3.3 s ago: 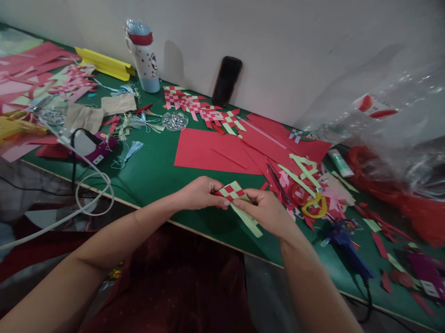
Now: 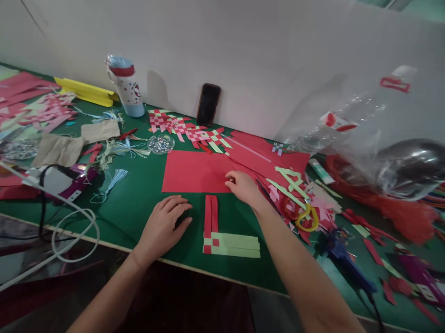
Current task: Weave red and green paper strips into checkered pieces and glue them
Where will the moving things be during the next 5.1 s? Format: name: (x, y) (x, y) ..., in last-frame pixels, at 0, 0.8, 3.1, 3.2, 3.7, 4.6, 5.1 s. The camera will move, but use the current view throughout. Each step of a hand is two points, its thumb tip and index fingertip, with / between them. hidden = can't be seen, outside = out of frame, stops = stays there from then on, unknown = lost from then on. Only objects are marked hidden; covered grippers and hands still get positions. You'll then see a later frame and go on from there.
folded red paper strip: (241, 167) (270, 195) (257, 193) (257, 193) (255, 196) (251, 198) (263, 193)
left hand: (189, 216)/(192, 207) (187, 215)/(190, 210) outside (211, 317)/(223, 303) (205, 250)/(214, 246) (204, 264)/(214, 248) (208, 257)/(217, 248)
right hand: (223, 179)/(224, 172) (260, 196)/(261, 198) (247, 198)/(250, 201) (248, 198)/(250, 200) (247, 200)/(248, 201) (245, 202)/(246, 203) (250, 205)/(252, 208)

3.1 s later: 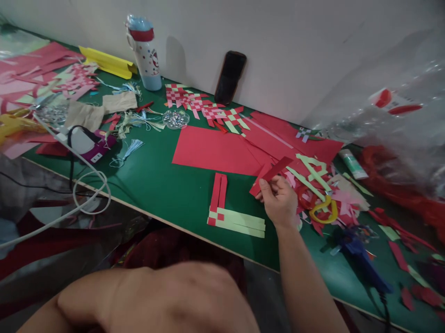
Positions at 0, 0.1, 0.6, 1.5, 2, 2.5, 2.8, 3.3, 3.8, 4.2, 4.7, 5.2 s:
folded red paper strip: (272, 174) (272, 173) (268, 177) (263, 180) (279, 174) (275, 216) (268, 203) (268, 212) stops
left hand: (204, 315)/(215, 298) (210, 276)/(222, 267) (211, 222)/(220, 220) (208, 234)/(219, 222) (213, 228)/(223, 222) (220, 227)/(221, 225) (219, 230)/(222, 224) (221, 226)/(222, 223) (222, 228)/(223, 222) (221, 217)/(218, 220) (221, 217)/(224, 215) (222, 219)/(226, 213)
right hand: (260, 179)/(263, 183) (261, 179)/(263, 183) (260, 181)/(261, 183) (257, 183)/(258, 184) (262, 186)/(264, 189) (272, 217)/(270, 220) (277, 215)/(294, 200) (238, 244)/(237, 236) (243, 237)/(241, 234) (282, 230)/(279, 220) (250, 234)/(254, 226) (255, 230)/(254, 231)

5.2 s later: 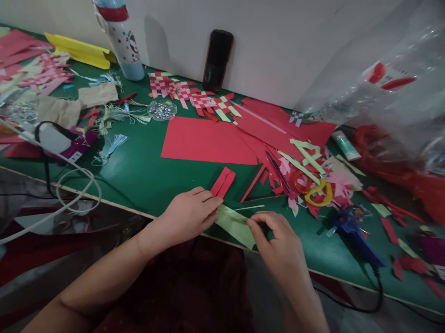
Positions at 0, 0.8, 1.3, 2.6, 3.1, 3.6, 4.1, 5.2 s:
red and green woven paper piece: (223, 211) (224, 209) (222, 207) (221, 206) (218, 207) (219, 206) (218, 203) (219, 201)
folded red paper strip: (252, 187) (261, 189) (256, 195) (243, 207) (225, 246) (221, 248) (237, 201) (228, 196)
left hand: (217, 210)/(221, 204) (219, 201)/(216, 206) (220, 201)/(213, 208) (219, 204)/(222, 199) (206, 214)/(213, 210) (210, 217)/(219, 217) (213, 215)/(216, 217) (216, 220)/(217, 210)
right hand: (251, 219)/(251, 221) (287, 199)/(283, 190) (254, 212)/(245, 209) (230, 223)/(228, 229) (230, 236)/(222, 227) (227, 234)/(216, 223) (232, 227)/(234, 219) (236, 211)/(237, 203)

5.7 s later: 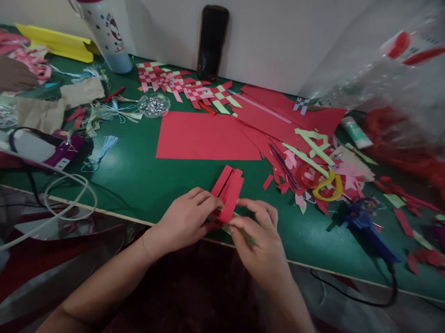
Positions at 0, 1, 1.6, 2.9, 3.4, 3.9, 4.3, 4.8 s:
red and green woven paper piece: (220, 201) (226, 207) stops
folded red paper strip: (231, 198) (242, 218) (244, 208) (205, 253) (238, 198) (237, 197) (235, 197) (236, 191)
left hand: (217, 220)/(219, 212) (221, 223)/(221, 221) (220, 223)/(223, 217) (214, 218)/(226, 213) (218, 224)/(223, 212) (218, 223)/(224, 211) (218, 224)/(226, 205) (220, 224)/(230, 210)
right hand: (235, 222)/(226, 222) (250, 200)/(248, 194) (263, 207)/(264, 196) (235, 237)/(221, 227) (243, 219)/(237, 209) (242, 214)/(239, 205) (242, 210)/(241, 199) (249, 185)/(247, 175)

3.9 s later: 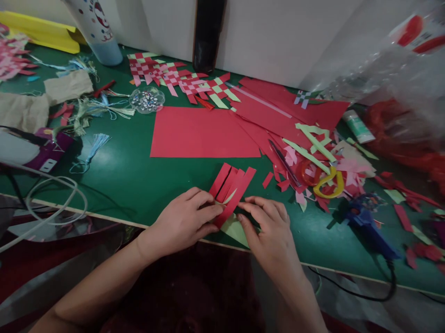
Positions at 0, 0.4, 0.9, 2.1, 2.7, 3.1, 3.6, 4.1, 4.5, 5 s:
folded red paper strip: (236, 196) (234, 196) (234, 190) (230, 197) (236, 227) (222, 237) (213, 246) (211, 247) (212, 247) (234, 247)
left hand: (216, 224)/(223, 212) (216, 225)/(224, 205) (219, 224)/(229, 210) (216, 225)/(224, 199) (216, 222)/(228, 205) (214, 220)/(221, 220) (213, 222)/(221, 221) (212, 221)/(219, 221) (208, 219)/(220, 219) (210, 219)/(225, 218)
right hand: (241, 214)/(238, 204) (242, 209)/(240, 198) (248, 183)/(246, 173) (238, 187)/(241, 176) (241, 229)/(237, 227) (262, 230)/(249, 229) (244, 231)/(242, 228) (243, 229)/(244, 231) (246, 226)/(246, 231) (236, 194)/(240, 187)

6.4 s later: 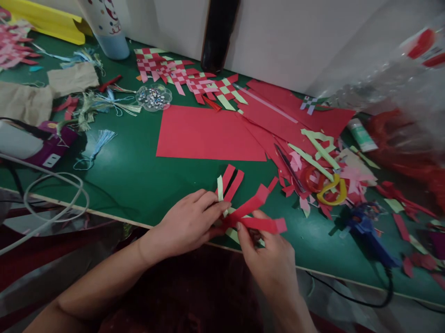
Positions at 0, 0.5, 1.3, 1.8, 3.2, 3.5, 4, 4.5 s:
red and green woven paper piece: (227, 207) (227, 208) (228, 211) (226, 214) (229, 216) (230, 217) (228, 217) (229, 212)
folded red paper strip: (250, 212) (236, 220) (230, 232) (238, 225) (234, 235) (235, 236) (235, 233) (243, 220)
left hand: (222, 227)/(229, 206) (222, 225)/(231, 204) (221, 223)/(233, 191) (223, 226)/(232, 202) (223, 226)/(227, 216) (222, 225)/(227, 214) (224, 227)/(227, 215) (221, 223)/(228, 219)
right hand: (242, 222)/(240, 212) (237, 231)/(233, 230) (233, 242)/(221, 238) (236, 233)/(232, 225) (239, 241)/(230, 238) (239, 245)/(235, 243) (237, 240)/(231, 239) (238, 231)/(234, 230)

